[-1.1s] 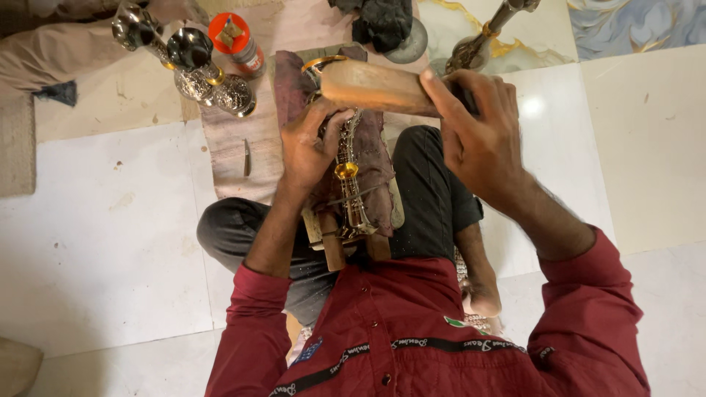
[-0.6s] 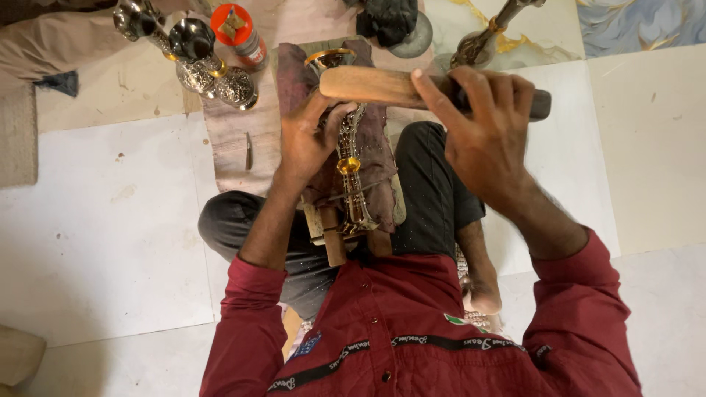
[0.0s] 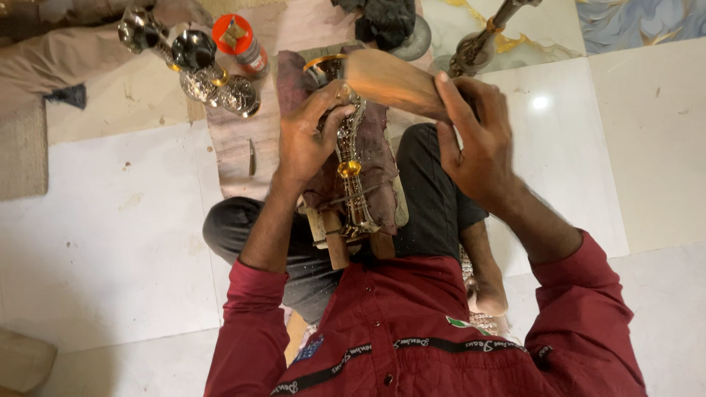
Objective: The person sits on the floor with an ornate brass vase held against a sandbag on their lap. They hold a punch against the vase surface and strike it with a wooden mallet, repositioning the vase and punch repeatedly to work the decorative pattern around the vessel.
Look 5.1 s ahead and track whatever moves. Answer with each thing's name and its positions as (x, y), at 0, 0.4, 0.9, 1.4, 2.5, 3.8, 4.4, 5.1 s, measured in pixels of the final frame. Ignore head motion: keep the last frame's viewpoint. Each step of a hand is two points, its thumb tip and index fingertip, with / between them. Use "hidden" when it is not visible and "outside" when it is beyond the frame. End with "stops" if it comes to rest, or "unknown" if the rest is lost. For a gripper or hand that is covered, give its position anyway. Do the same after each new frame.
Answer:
wooden mallet stick: (425, 94) (417, 100) (405, 94) (428, 104) (418, 110) (426, 97) (403, 108) (425, 106)
small metal punch: (341, 94) (321, 116) (324, 123) (322, 140) (322, 143) (321, 137) (322, 154) (322, 154)
left hand: (345, 110)/(339, 88) (337, 121)/(321, 100) (335, 123)/(323, 109) (333, 127)/(325, 112) (336, 127)/(330, 116) (336, 130)/(320, 116) (330, 137)/(322, 128) (332, 136)/(322, 125)
right hand: (443, 116)/(432, 83) (436, 115)/(415, 89) (431, 106)/(403, 83) (426, 114)/(394, 103) (428, 117)/(402, 101) (437, 109)/(410, 89) (412, 112)/(375, 105) (411, 118)/(376, 107)

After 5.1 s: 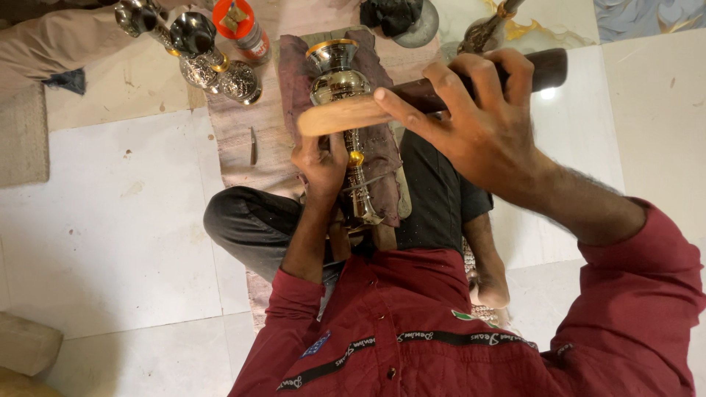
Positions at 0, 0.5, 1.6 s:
wooden mallet stick: (432, 94) (413, 104) (433, 105)
right hand: (417, 107)/(380, 94) (424, 107)/(383, 96) (429, 118)/(404, 97)

